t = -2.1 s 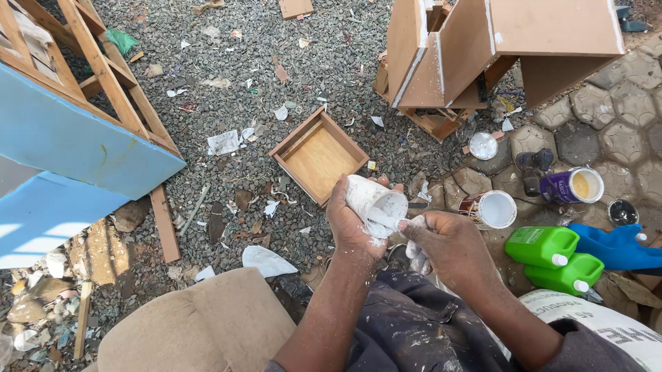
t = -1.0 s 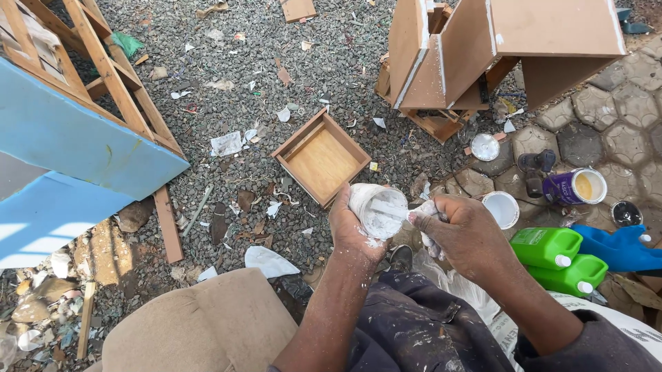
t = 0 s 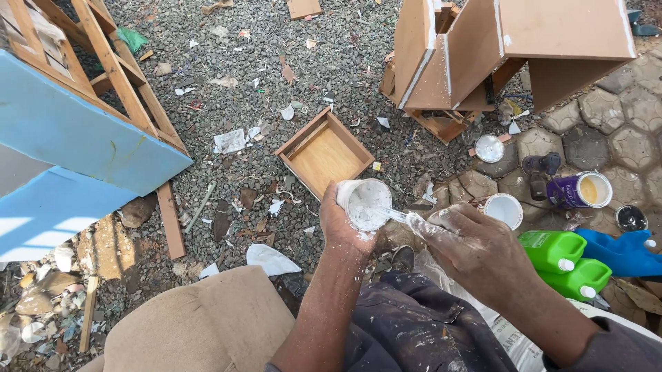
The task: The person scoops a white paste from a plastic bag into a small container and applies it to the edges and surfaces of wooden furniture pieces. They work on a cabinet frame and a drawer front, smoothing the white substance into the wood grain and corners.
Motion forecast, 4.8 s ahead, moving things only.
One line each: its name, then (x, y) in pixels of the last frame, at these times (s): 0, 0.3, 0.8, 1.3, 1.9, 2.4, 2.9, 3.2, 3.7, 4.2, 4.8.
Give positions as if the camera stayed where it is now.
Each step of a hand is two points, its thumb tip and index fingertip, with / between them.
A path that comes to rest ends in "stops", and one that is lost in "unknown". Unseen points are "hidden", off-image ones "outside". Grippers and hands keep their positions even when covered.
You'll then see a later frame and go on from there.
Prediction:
small white plastic cup: (364, 203) (368, 203) (368, 203) (371, 200) (372, 204) (367, 209) (368, 210) (367, 204) (368, 209) (374, 207) (379, 211)
paste-coated plastic spoon: (398, 216) (397, 209) (383, 217) hidden hidden (382, 218) (383, 225) (398, 202) (387, 228) hidden hidden
left hand: (331, 182)/(357, 179) (332, 178)/(360, 176) (333, 183)/(374, 182) (353, 180)/(370, 176) (351, 176)/(362, 179) (339, 182)/(352, 181) (341, 178)/(353, 181) (337, 177)/(347, 178) (336, 175)/(346, 179) (357, 179)/(366, 184) (370, 183)/(381, 187)
right hand: (428, 237)/(416, 225) (422, 236)/(405, 227) (386, 216)/(380, 233) (393, 226)/(395, 220) (409, 221)/(409, 225) (379, 221)/(379, 226) (409, 251)/(395, 244) (424, 234)/(400, 206) (384, 230)/(378, 235) (391, 220)/(389, 209) (406, 246)/(405, 244)

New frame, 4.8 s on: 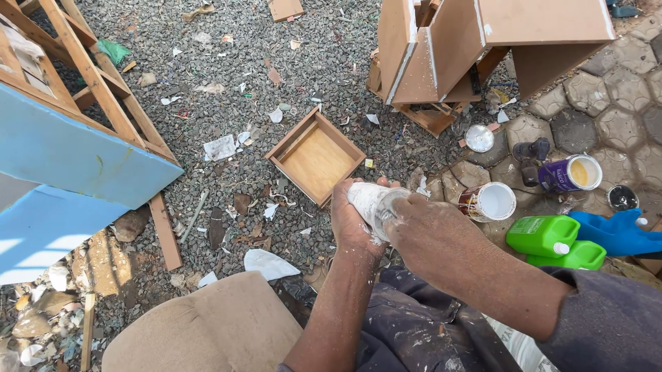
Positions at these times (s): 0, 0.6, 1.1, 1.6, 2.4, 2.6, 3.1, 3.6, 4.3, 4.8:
small white plastic cup: (372, 205) (371, 202) (373, 202) (373, 206) (376, 206) (375, 204) (420, 224) (476, 242) (553, 257) (464, 281)
paste-coated plastic spoon: hidden hidden (391, 210) (392, 218) (391, 230) (400, 233) (454, 231) (540, 249) (618, 287) (463, 316)
translucent plastic bag: (488, 263) (488, 263) (488, 263) (488, 263) (488, 263) (488, 263) (488, 263) (488, 263) (488, 263) (455, 285)
left hand: (362, 177)/(374, 181) (357, 173)/(372, 176) (346, 174)/(355, 178) (347, 178)/(355, 178) (349, 177)/(369, 178) (348, 175)/(368, 177) (399, 185)/(429, 202) (468, 198)/(486, 222) (547, 221)/(553, 240) (462, 261)/(469, 280)
right hand: (401, 237)/(399, 236) (399, 230)/(388, 225) (411, 232)/(401, 231) (392, 222)/(394, 230) (417, 277)/(396, 253) (431, 273)/(417, 242) (461, 240)/(479, 250) (548, 262)/(552, 274) (625, 286)/(612, 288) (458, 318)/(458, 314)

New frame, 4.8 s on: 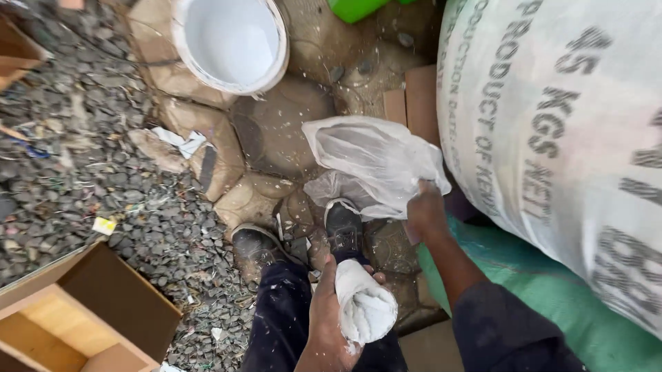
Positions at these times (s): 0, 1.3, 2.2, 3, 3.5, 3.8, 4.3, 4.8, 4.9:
small white plastic cup: (364, 302) (366, 255) (351, 249) (336, 249) (362, 253) (390, 263) (401, 242) (402, 236) (398, 235)
paste-coated plastic spoon: (422, 186) hidden (377, 266) (343, 242) (422, 190) hidden hidden hidden hidden
translucent plastic bag: (374, 165) (380, 174) (379, 177) (379, 177) (379, 177) (391, 171) (376, 170) (374, 174) (378, 180)
left hand: (326, 256)/(368, 270) (336, 225)/(367, 233) (316, 227)/(342, 225) (319, 228)/(335, 230) (327, 227)/(352, 227) (356, 233)/(380, 238) (371, 215)/(392, 218) (374, 209)/(389, 219) (370, 208)/(382, 216)
right hand: (421, 201)/(415, 187) (419, 197)/(418, 185) (381, 281)/(385, 260) (347, 257)/(338, 242) (425, 200)/(422, 200) (434, 174)/(445, 164) (426, 174)/(430, 173) (424, 193)/(422, 191) (422, 201)/(420, 198)

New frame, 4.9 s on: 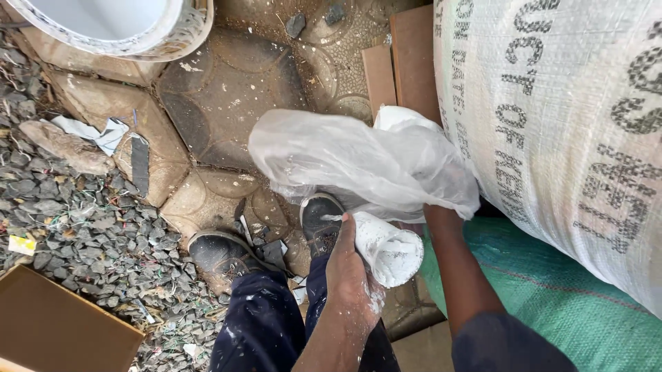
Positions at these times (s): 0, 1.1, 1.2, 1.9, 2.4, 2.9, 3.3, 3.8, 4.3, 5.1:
small white plastic cup: (388, 249) (347, 259) (337, 268) hidden hidden hidden hidden hidden hidden hidden
paste-coated plastic spoon: hidden (363, 305) (350, 319) hidden hidden hidden hidden hidden hidden hidden
translucent plastic bag: (364, 165) (358, 186) stops
left hand: (346, 213)/(366, 220) (306, 222)/(346, 226) (299, 229)/(338, 232) unknown
right hand: (422, 192)/(419, 188) (353, 310)/(368, 312) (336, 331)/(348, 321) unknown

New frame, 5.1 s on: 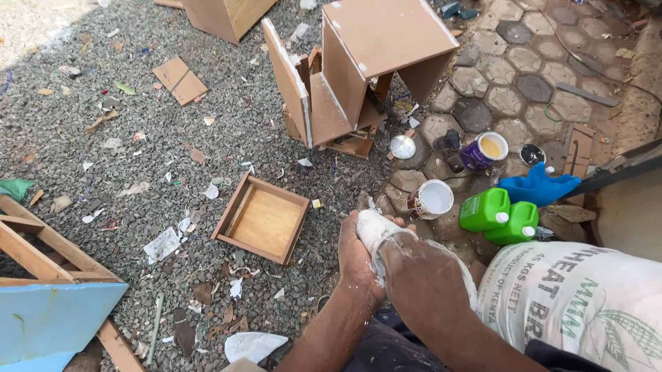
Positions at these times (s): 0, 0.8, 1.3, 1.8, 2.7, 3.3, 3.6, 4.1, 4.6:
small white plastic cup: (376, 234) (364, 220) (367, 229) (360, 234) (352, 231) (359, 228) (355, 227) (348, 226) (342, 228)
paste-coated plastic spoon: hidden hidden (381, 231) (370, 260) (365, 242) (376, 231) (371, 233) (364, 235) (357, 238)
left hand: (356, 212)/(387, 223) (331, 192)/(366, 193) (333, 205)/(368, 207) (321, 208)/(353, 208) (322, 207)/(356, 205) (322, 205)/(343, 199) (331, 207)/(349, 205) (325, 204)/(343, 200) (309, 203)/(330, 202)
right hand: (400, 262)/(393, 262) (375, 252)/(377, 270) (392, 258)/(390, 234) (384, 294)/(381, 294) (372, 256)/(372, 256) (392, 250)/(392, 257) (375, 262)/(374, 261) (372, 248)/(371, 255) (367, 268)/(369, 270)

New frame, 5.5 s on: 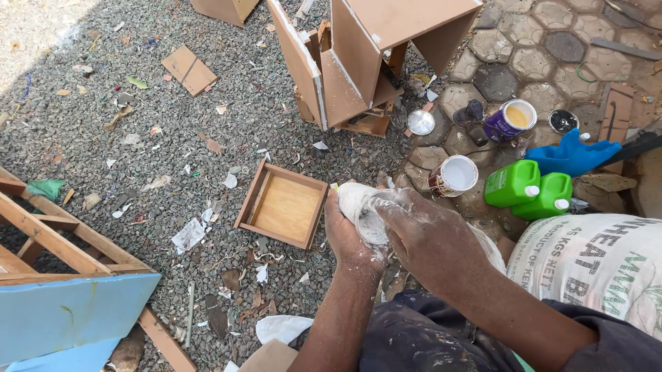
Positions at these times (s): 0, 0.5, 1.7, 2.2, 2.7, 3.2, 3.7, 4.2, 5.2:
small white plastic cup: (362, 208) (371, 211) (372, 197) (370, 195) (387, 198) (394, 205) (393, 207) (387, 204) (393, 204)
paste-coated plastic spoon: hidden hidden (387, 197) (387, 217) (392, 218) (396, 219) (401, 220) (403, 215) (408, 204)
left hand: (333, 191)/(355, 179) (344, 186)/(363, 181) (342, 173)/(362, 167) (332, 173)/(357, 170) (353, 175)/(380, 174) (363, 181)/(388, 181) (361, 183)/(387, 181) (351, 180)/(376, 179) (360, 181)/(394, 177)
right hand: (390, 225)/(377, 207) (399, 237)/(403, 245) (410, 211)/(404, 214) (383, 228)/(364, 220) (408, 227)/(405, 220) (420, 241)/(422, 241) (432, 246)/(412, 242) (409, 237)/(409, 247) (417, 226)/(416, 219)

